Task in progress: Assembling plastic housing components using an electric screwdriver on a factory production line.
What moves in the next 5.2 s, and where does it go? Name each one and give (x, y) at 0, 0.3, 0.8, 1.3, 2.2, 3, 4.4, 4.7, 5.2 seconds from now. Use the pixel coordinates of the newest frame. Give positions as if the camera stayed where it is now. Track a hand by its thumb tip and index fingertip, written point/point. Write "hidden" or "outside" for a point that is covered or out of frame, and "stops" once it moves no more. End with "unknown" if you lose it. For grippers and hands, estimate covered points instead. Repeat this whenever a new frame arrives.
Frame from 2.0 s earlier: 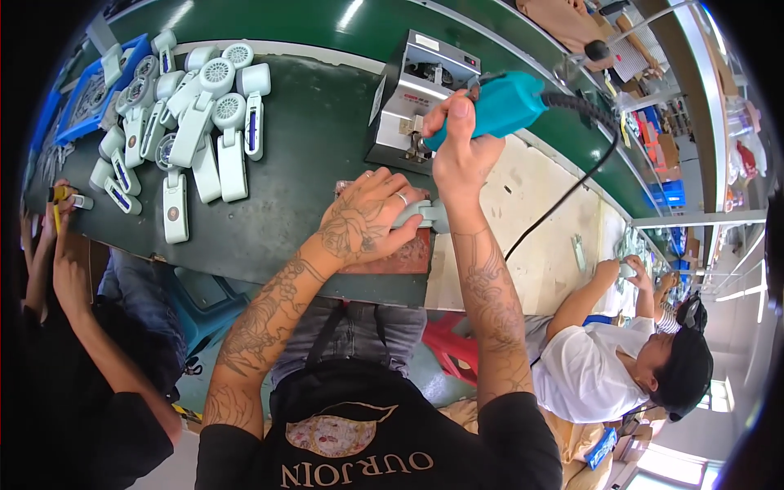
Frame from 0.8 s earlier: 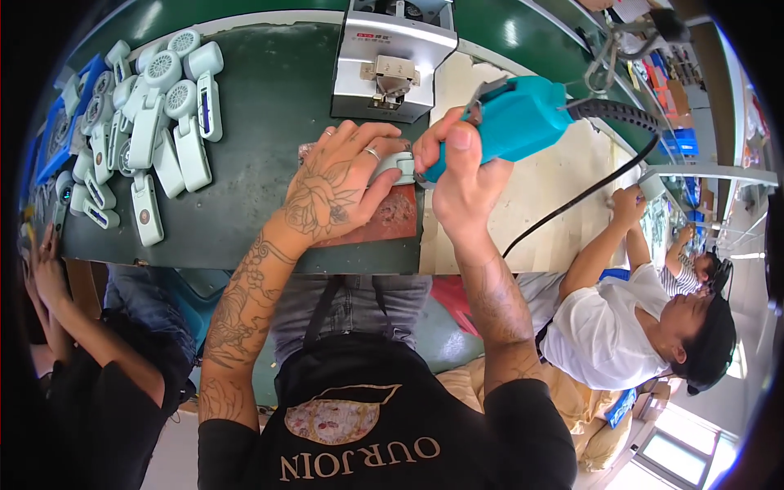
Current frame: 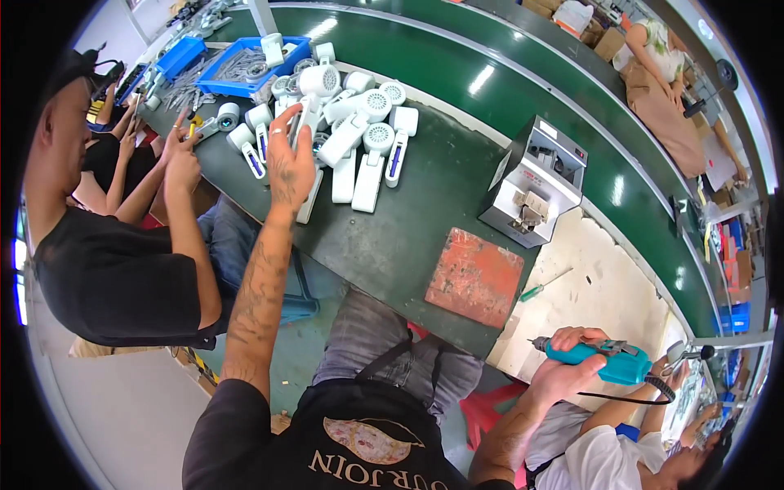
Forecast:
teal electric screwdriver: (600, 359) (588, 352) (598, 285) (595, 280) (595, 294) (590, 297) (574, 288) (568, 288) (567, 287)
mint plastic handheld fan: (311, 104) (320, 108) (333, 121) (333, 121) (333, 121) (333, 121) hidden hidden hidden
left hand: (307, 130)/(303, 110) (310, 126)/(310, 108) (419, 228)/(423, 220) (402, 256)/(392, 166) (341, 346)/(316, 281) (443, 195)/(450, 197) (458, 215)/(451, 217) stops
right hand: (604, 366)/(587, 331) (584, 352)/(575, 321) (574, 266)/(583, 256) (575, 267)/(582, 258) (576, 281)/(584, 270) (571, 282)/(582, 265) (553, 278)/(572, 256) (547, 279)/(560, 258) (546, 280)/(559, 259)

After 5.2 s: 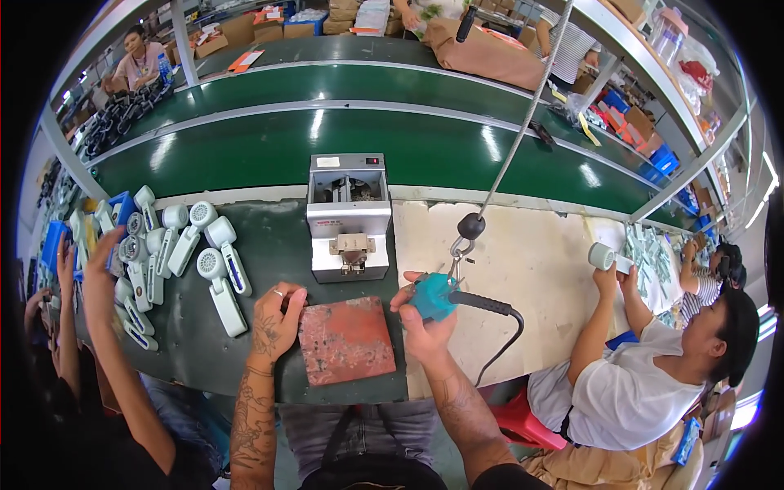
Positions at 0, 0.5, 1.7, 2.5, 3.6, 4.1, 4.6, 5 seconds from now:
teal electric screwdriver: (434, 296) (435, 297) (451, 220) (459, 273) (486, 366) (467, 333) (413, 232) (381, 209)
mint plastic handheld fan: hidden hidden hidden (515, 281) (395, 334) (372, 343) (367, 333) (365, 324)
left hand: (302, 293)/(299, 296) (303, 293)/(300, 296) (303, 251)/(292, 263) (288, 236)/(288, 236) (393, 340)/(394, 323) (380, 353)/(376, 332) (376, 342)/(372, 315) (378, 335)/(371, 305)
right hand: (401, 307)/(412, 274) (402, 308)/(412, 274) (427, 226)/(430, 212) (422, 279)/(424, 265) (458, 379)/(453, 343) (453, 347)/(436, 314) (386, 240)/(378, 219) (350, 217)/(352, 215)

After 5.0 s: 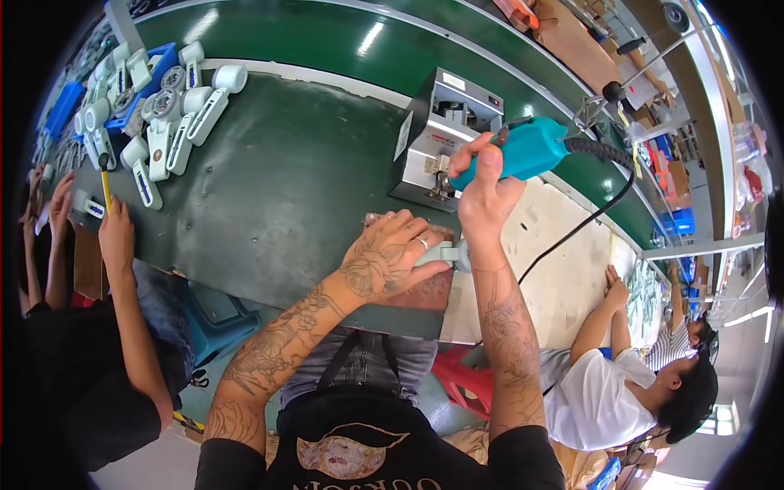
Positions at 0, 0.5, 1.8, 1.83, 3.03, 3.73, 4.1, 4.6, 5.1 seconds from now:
teal electric screwdriver: (517, 152) (542, 210) (523, 156) (522, 156) (534, 241) (574, 224) (534, 202) (528, 229) (517, 230)
mint plastic handheld fan: (443, 254) (443, 253) (444, 255) (444, 255) (443, 254) (312, 179) (230, 132) stops
left hand: (440, 267)/(440, 234) (439, 266)/(435, 236) (432, 260)/(436, 235) (433, 260)/(437, 234) (431, 256)/(438, 236) (294, 212)/(286, 186) (288, 138)/(275, 106) (360, 137)/(357, 117) (357, 138)/(358, 130)
right hand: (492, 145)/(474, 143) (520, 201)/(498, 188) (490, 143)/(479, 143) (491, 143)/(479, 144) (508, 240)/(489, 234) (577, 212)/(561, 195) (522, 187)/(518, 177) (509, 223)/(512, 202) (495, 227)/(497, 203)

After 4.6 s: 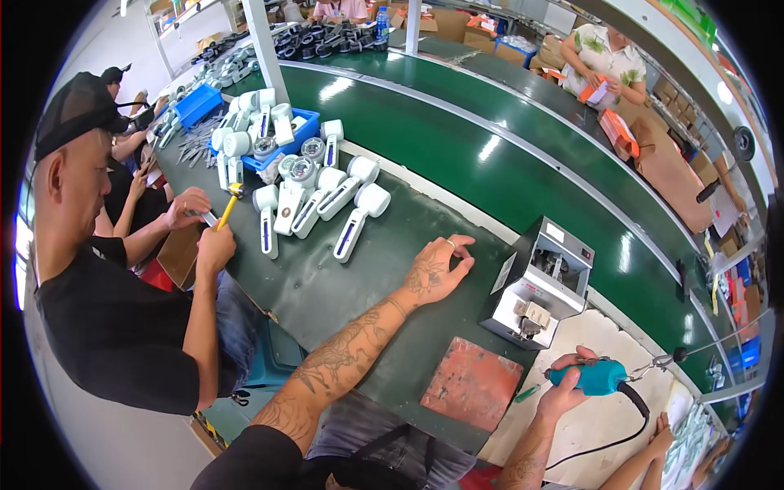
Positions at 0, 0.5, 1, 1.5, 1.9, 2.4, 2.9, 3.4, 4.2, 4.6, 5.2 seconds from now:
left hand: (470, 262)/(471, 242) (467, 262)/(470, 254) (464, 260)/(468, 261) unknown
right hand: (573, 369)/(583, 348) (560, 372)/(570, 348) (558, 373)/(567, 347) (557, 375)/(566, 347) (556, 373)/(564, 346) (556, 372)/(564, 345) (555, 372)/(563, 346) (555, 371)/(562, 347) (552, 371)/(561, 347) (554, 371)/(564, 347) (565, 372)/(574, 344)

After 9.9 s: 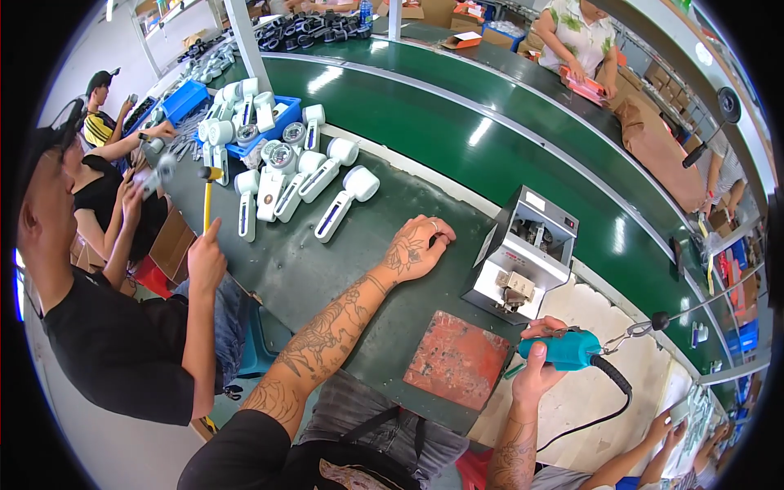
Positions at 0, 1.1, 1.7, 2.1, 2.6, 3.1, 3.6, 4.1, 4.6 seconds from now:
teal electric screwdriver: hidden (564, 351) (571, 349) (565, 350) (560, 340) (568, 383) (548, 388) (561, 400) (571, 440)
left hand: (443, 238)/(448, 239) (444, 237)/(449, 238) (446, 238)/(450, 239) (444, 235)/(448, 236) (445, 233)/(449, 233) (446, 252)/(440, 249) (420, 278)/(416, 273) (424, 285)/(421, 283) (470, 325)/(471, 328)

